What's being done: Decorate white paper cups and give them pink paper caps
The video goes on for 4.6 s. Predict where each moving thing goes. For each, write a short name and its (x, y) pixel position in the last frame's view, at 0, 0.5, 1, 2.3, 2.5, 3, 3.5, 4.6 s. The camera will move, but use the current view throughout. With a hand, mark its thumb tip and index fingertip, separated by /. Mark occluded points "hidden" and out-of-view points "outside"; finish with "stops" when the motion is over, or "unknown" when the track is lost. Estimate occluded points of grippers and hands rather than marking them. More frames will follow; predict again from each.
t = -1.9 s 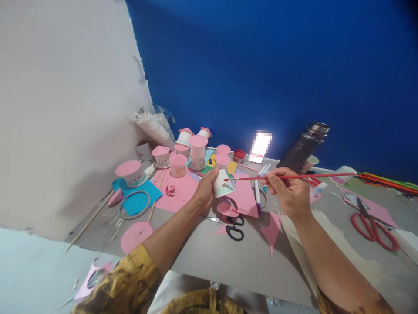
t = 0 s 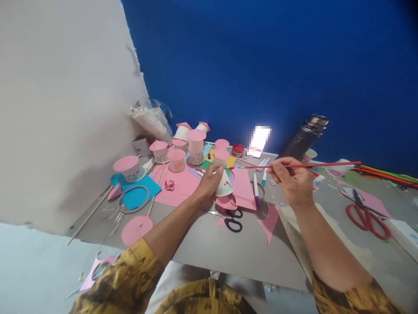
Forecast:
long red paintbrush: (292, 166) (289, 162) (283, 164) (280, 167) (278, 168) (277, 168) (279, 168) (283, 164)
left hand: (225, 167)/(223, 169) (225, 177)/(228, 170) (224, 183)/(221, 177) (225, 173)/(225, 174) (225, 173)/(223, 175) (224, 172)/(218, 175) (225, 171)/(216, 177) (221, 168)/(218, 173)
right hand: (274, 162)/(272, 165) (277, 160)/(275, 164) (271, 162)/(270, 166) (270, 166)/(268, 169) (266, 167)/(264, 172) (263, 167)/(262, 171) (263, 168)/(262, 173) (278, 160)/(277, 163)

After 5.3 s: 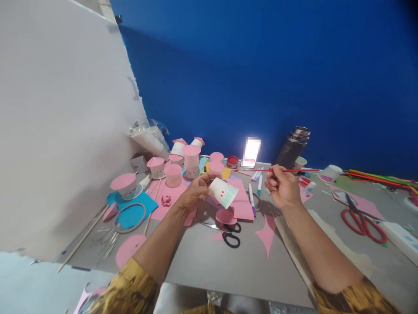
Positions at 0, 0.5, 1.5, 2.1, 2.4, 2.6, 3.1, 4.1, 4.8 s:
white decorated paper cup: (223, 192) (210, 185) (217, 173) (219, 175) (219, 176) stops
left hand: (211, 195)/(218, 177) (199, 181)/(207, 167) (213, 177)/(211, 180) (215, 181)/(207, 179) (216, 181)/(207, 180) (216, 182)/(208, 180) (218, 184)/(208, 181) (217, 188)/(213, 176) (215, 177)/(211, 172)
right hand: (273, 165)/(272, 170) (278, 165)/(275, 168) (266, 172)/(263, 173) (263, 173)/(261, 175) (261, 173)/(260, 176) (263, 173)/(261, 174) (261, 173)/(260, 176) (272, 168)/(269, 170) (280, 163)/(278, 167)

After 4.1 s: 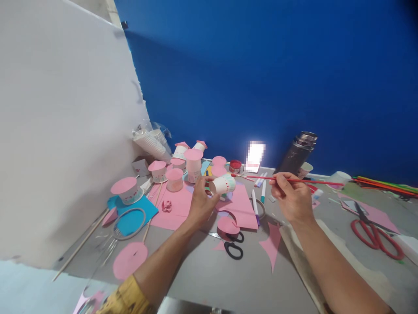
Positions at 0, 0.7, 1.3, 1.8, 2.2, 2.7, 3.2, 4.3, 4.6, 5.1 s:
white decorated paper cup: (223, 184) (225, 183) (230, 183) (230, 183) (230, 183) (229, 183) (218, 176) (212, 174) (220, 186) (220, 191)
long red paintbrush: (287, 180) (287, 176) (291, 177) (288, 178) (292, 177) (292, 176) (289, 160) (245, 141) stops
left hand: (219, 194)/(215, 182) (217, 183)/(213, 178) (217, 193)/(223, 186) (217, 194)/(225, 188) (217, 195)/(225, 187) (217, 194)/(224, 187) (214, 184)/(206, 174) (202, 175)/(206, 178) (210, 179)/(210, 178) (208, 190)/(211, 173)
right hand: (277, 175)/(275, 178) (286, 170)/(284, 174) (283, 172)/(280, 176) (279, 175)/(276, 177) (282, 173)/(279, 176) (285, 172)/(281, 175) (271, 156)/(267, 162) (245, 156)/(247, 164) (252, 189)/(251, 195) (249, 196)/(247, 199)

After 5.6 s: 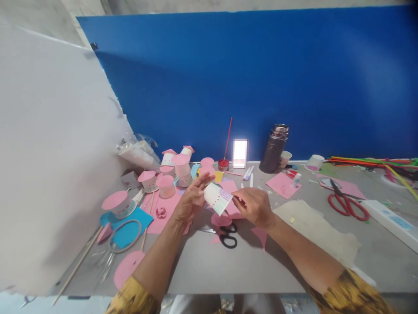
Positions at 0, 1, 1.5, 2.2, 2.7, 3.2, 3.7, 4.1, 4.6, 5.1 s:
white decorated paper cup: (217, 198) (225, 236) (181, 229) (186, 229) (192, 232) (193, 231) (201, 228) (198, 232) (193, 230) (193, 227)
white marker with teal end: (251, 181) (251, 181) (251, 181) (251, 181) (251, 187) (263, 168) (232, 190) (255, 179) (251, 184) (246, 191)
white marker with purple end: (245, 198) (245, 198) (245, 198) (245, 198) (245, 198) (245, 198) (245, 198) (245, 198) (245, 198) (258, 180)
left hand: (204, 192)/(210, 176) (223, 246)/(228, 213) (170, 222)/(183, 213) (182, 228)/(187, 217) (186, 226)/(199, 214) (189, 227)/(197, 219) (193, 221)/(206, 212) (189, 225)/(199, 211) (187, 224)/(196, 210) (183, 219)/(201, 212)
right hand: (235, 194)/(233, 198) (238, 193)/(238, 196) (245, 188)/(245, 190) (252, 183)/(250, 183) (255, 186)/(252, 190) (268, 162)/(265, 165) (248, 180)/(243, 183) (262, 182)/(254, 176) (252, 190)/(244, 190) (259, 178)/(254, 178)

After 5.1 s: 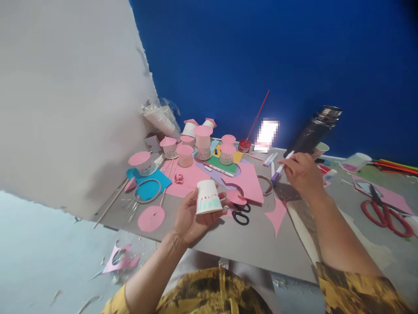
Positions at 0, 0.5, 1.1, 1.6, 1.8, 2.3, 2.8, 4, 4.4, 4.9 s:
white decorated paper cup: (208, 197) (198, 197) (221, 188) (263, 155) (255, 159) (236, 160) (234, 173) (238, 175) stops
white marker with purple end: (283, 166) (295, 160) (255, 200) (293, 174) (286, 179) (273, 178) (288, 183) (285, 184) stops
left hand: (200, 188)/(217, 186) (190, 187)/(210, 184) (211, 178)/(224, 174) (219, 179)/(231, 175) (234, 185)/(238, 181) (232, 177)/(233, 178) (228, 185)/(230, 182) (233, 188)/(235, 185) stops
right hand: (284, 164)/(277, 163) (280, 160)/(279, 161) (239, 200)/(240, 198) (279, 166)/(279, 169) (273, 167)/(273, 171) (264, 174)/(263, 171) (271, 177)/(271, 176) (267, 177)/(267, 177) stops

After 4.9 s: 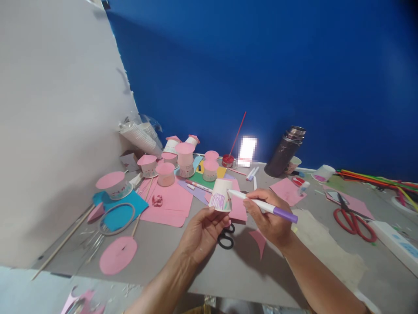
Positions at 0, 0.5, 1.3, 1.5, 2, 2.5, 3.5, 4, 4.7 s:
white decorated paper cup: (221, 195) (221, 196) (221, 197) (221, 197) (221, 196) (222, 198) (222, 198) (217, 194) (230, 205)
white marker with purple end: (263, 206) (264, 205) (265, 203) (266, 202) (265, 207) (262, 207) (265, 204) (269, 200) (254, 192)
left hand: (216, 209)/(217, 205) (216, 210)/(218, 206) (213, 209)/(213, 207) (212, 210)/(212, 206) (212, 210)/(211, 207) (213, 210)/(213, 207) (214, 212)/(213, 208) (216, 210)/(213, 213) (226, 217)/(227, 215)
right hand: (247, 198)/(246, 199) (249, 198)/(248, 200) (250, 195)/(249, 196) (251, 195)/(250, 196) (248, 200)/(248, 202) (246, 200)/(246, 203) (249, 198)/(248, 200) (253, 193)/(251, 190) (241, 199)/(242, 182)

